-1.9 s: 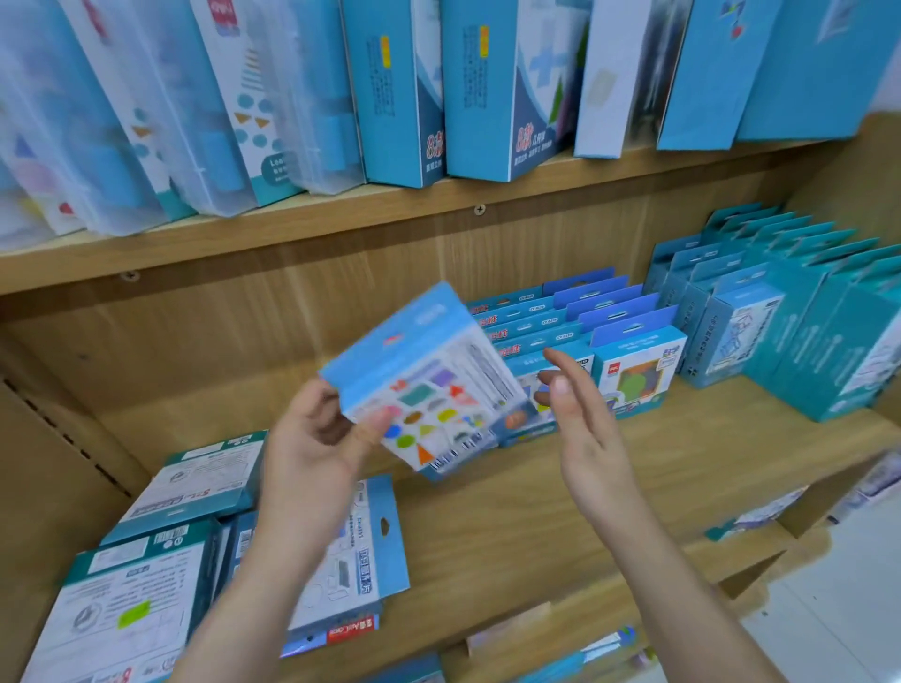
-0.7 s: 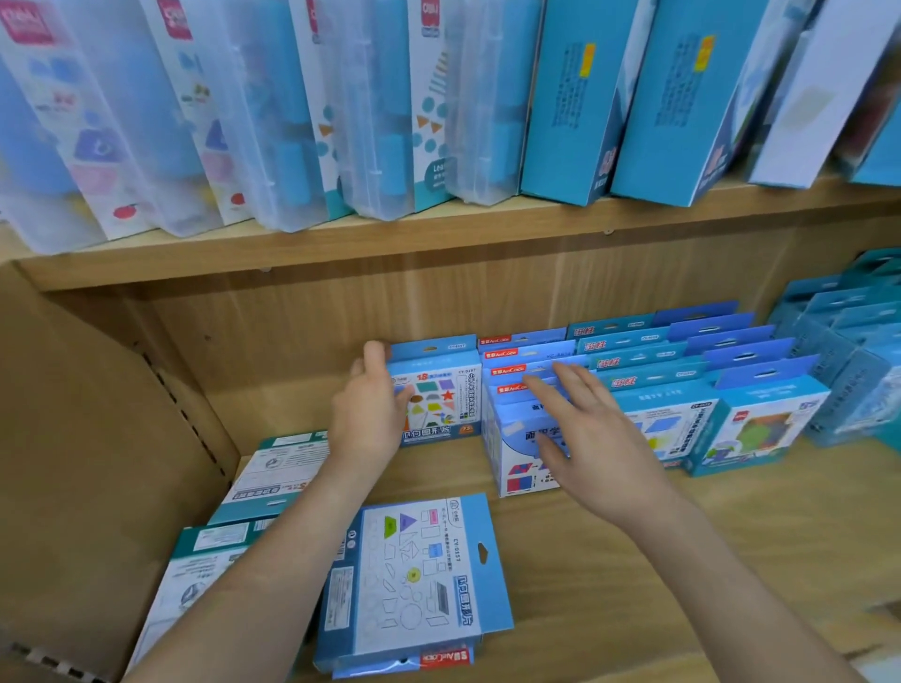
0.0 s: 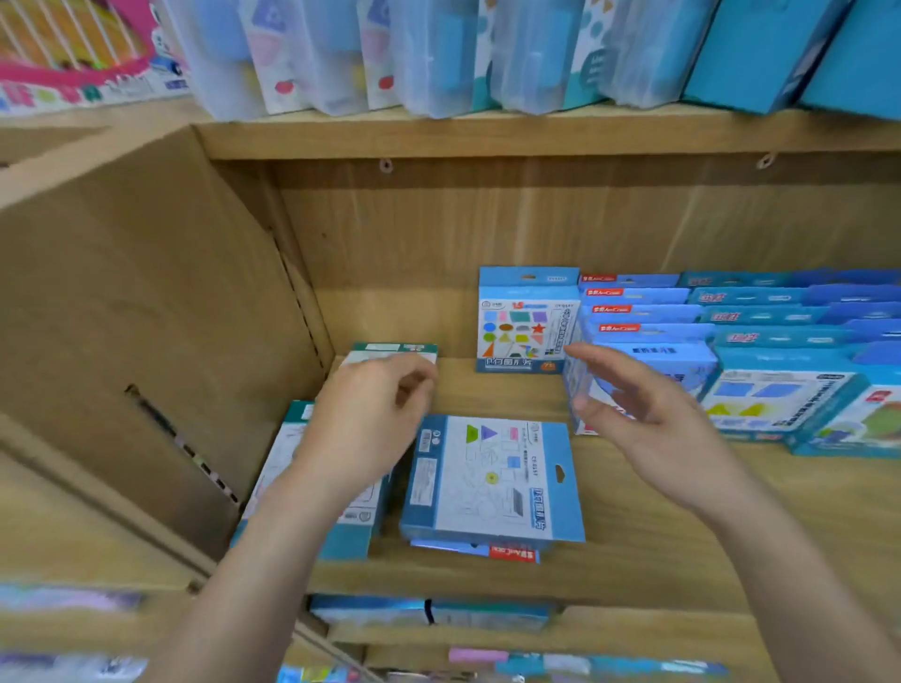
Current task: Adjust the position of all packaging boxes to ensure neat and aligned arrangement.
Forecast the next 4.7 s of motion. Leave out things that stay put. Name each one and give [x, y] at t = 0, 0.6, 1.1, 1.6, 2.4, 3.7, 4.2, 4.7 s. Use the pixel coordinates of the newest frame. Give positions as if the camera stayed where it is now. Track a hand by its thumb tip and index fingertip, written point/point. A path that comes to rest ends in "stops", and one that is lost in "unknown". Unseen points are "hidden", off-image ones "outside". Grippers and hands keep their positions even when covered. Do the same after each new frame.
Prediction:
light blue geometric shapes box: [491, 479] [491, 480] [492, 475] [414, 401] [476, 411] [533, 324] stops
teal and white function ruler box: [390, 360] [390, 360] [390, 360] [390, 360] [390, 360] [405, 370] [389, 302] [406, 329]
left hand: [426, 380]/[440, 380] [459, 583]/[448, 487] [468, 573]/[447, 490] [380, 444]/[401, 436] [447, 436]/[453, 429] [415, 416]/[401, 357] [346, 279]/[354, 296] [313, 285]/[339, 316]
right hand: [567, 398]/[560, 346] [523, 472]/[541, 413] [552, 435]/[533, 428] [510, 430]/[509, 362] [539, 447]/[545, 400] [544, 450]/[532, 414] [522, 404]/[513, 350] [479, 350]/[477, 308]

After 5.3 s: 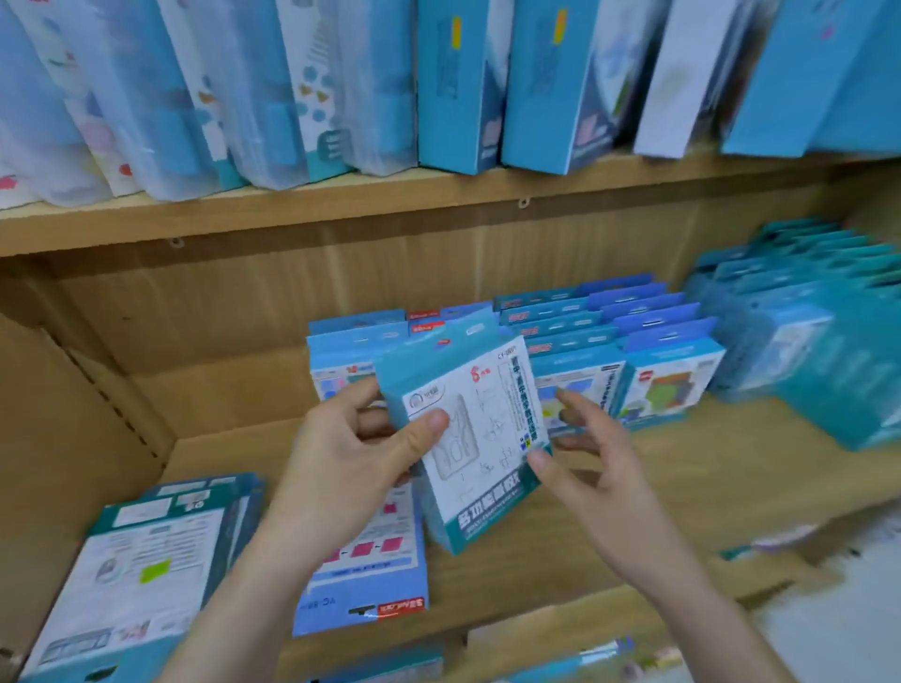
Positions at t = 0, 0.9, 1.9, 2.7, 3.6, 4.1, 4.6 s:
teal and white function ruler box: [465, 427] [634, 465] [615, 434] [654, 321] [611, 322] [625, 316] [625, 316]
row of teal math boxes with purple tabs: [664, 369] [634, 373] [571, 359] [602, 380] [602, 380] [586, 385] [580, 387]
left hand: [440, 423]/[440, 387] [621, 472]/[598, 438] [579, 438]/[579, 404] [602, 391]/[600, 315] [581, 434]/[568, 349] [550, 437]/[521, 340] [532, 434]/[510, 345]
right hand: [533, 457]/[546, 387] [706, 293]/[654, 312] [668, 291]/[599, 314] [675, 313]/[681, 291] [618, 327]/[636, 315] [597, 316]/[593, 315] [594, 323]/[581, 315]

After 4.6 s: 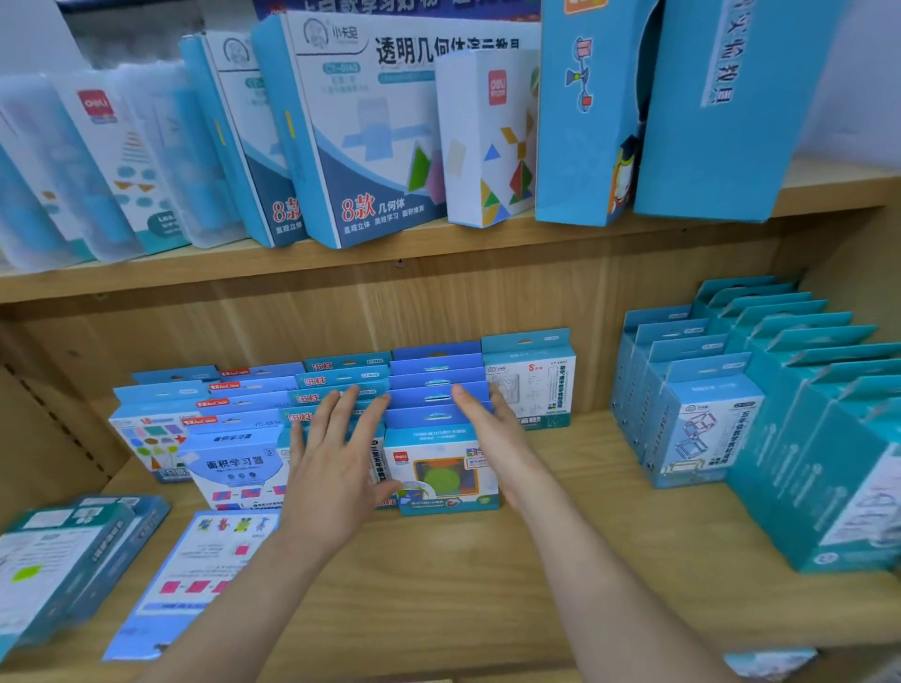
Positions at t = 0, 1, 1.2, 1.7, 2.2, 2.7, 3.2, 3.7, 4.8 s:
periwinkle area learning kit box: [194, 580] [194, 580] [194, 580] [174, 590] [10, 637] outside outside outside outside
left hand: [398, 494]/[378, 401] [276, 483]/[213, 419] [285, 481]/[229, 436] [224, 645]/[201, 531] [89, 619]/[125, 598] outside outside [102, 532]/[88, 497] [8, 676]/[21, 567]
right hand: [448, 386]/[471, 374] [420, 476]/[398, 405] [420, 500]/[406, 417] [299, 520]/[308, 439] outside/[94, 604] [68, 544]/[126, 498] [90, 622]/[100, 569] [181, 616]/[166, 559] [92, 611]/[100, 546]

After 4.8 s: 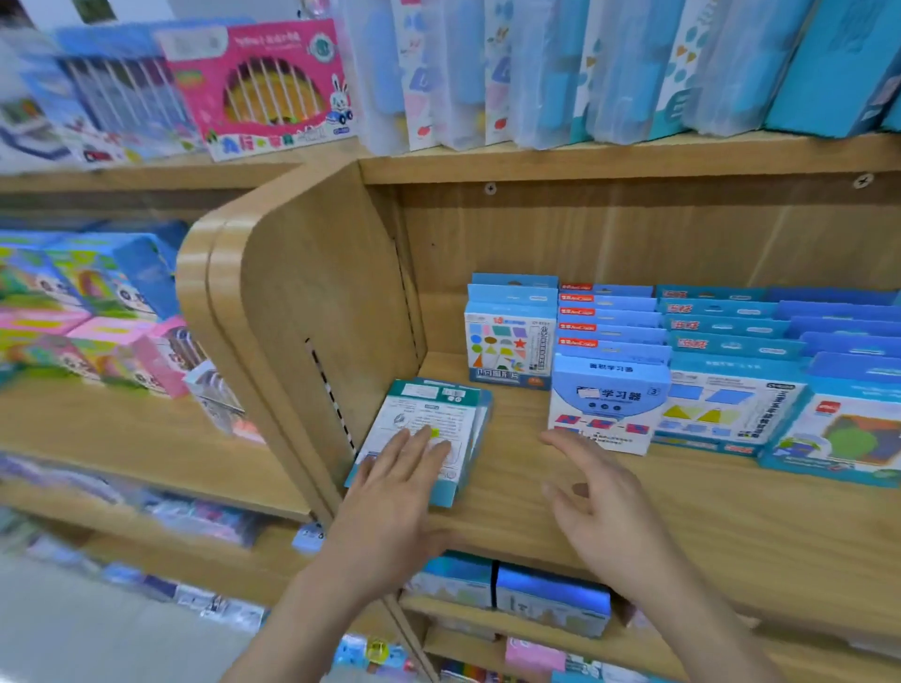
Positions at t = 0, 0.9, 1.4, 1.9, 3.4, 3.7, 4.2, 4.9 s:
teal and white function ruler box: [420, 438] [509, 447] [553, 488] [614, 501] [622, 483] stops
light blue geometric shapes box: [481, 423] [481, 423] [481, 423] [481, 423] [453, 386] [478, 348] [495, 283] [510, 352]
left hand: [456, 515]/[448, 429] [468, 436]/[466, 408] [514, 477]/[510, 442] [575, 511]/[569, 467] [394, 341]/[414, 329] [408, 302]/[447, 287] [457, 295]/[443, 264] [486, 344]/[469, 322]
right hand: [541, 482]/[534, 427] [550, 436]/[539, 417] [581, 456]/[603, 406] [643, 503]/[669, 410] [624, 476]/[677, 381] [533, 433]/[571, 313] [531, 328]/[540, 291] [560, 350]/[564, 292]

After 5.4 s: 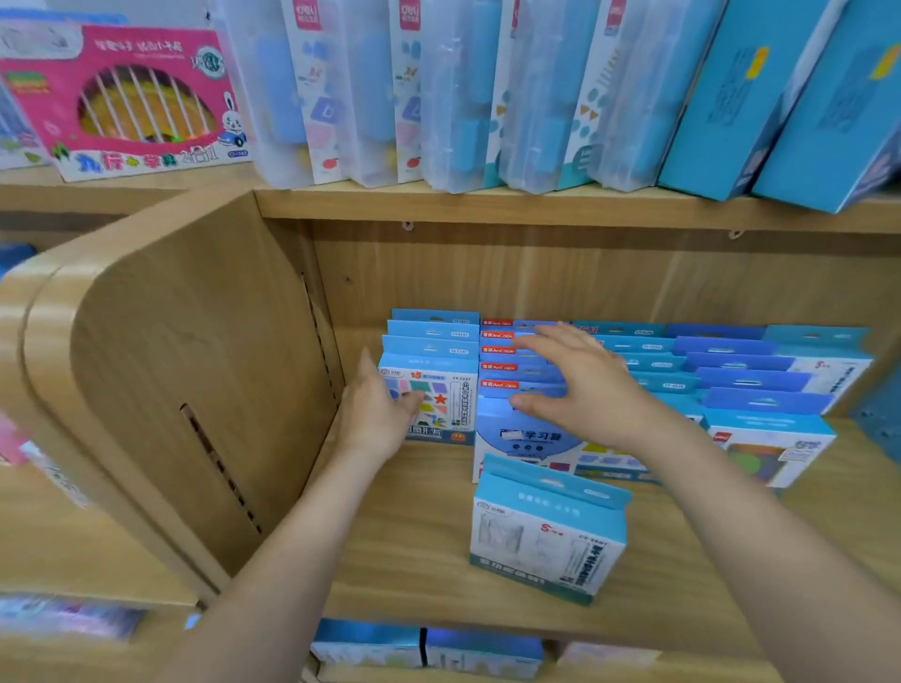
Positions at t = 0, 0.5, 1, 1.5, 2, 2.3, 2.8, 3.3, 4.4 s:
teal and white function ruler box: [546, 531] [548, 534] [589, 559] [792, 564] outside outside [824, 394] [821, 391] [900, 399]
left hand: [420, 393]/[379, 357] [513, 532]/[502, 472] [548, 555]/[542, 507] [714, 564]/[735, 514] [880, 511]/[878, 441] [793, 474]/[797, 372] [773, 480]/[780, 381] [778, 484]/[773, 378] [718, 467]/[705, 402]
right hand: [508, 393]/[510, 333] [642, 513]/[607, 491] [653, 523]/[636, 522] [888, 513]/[857, 503] outside outside [845, 398]/[883, 362] [831, 392]/[832, 380] [800, 433]/[798, 393]

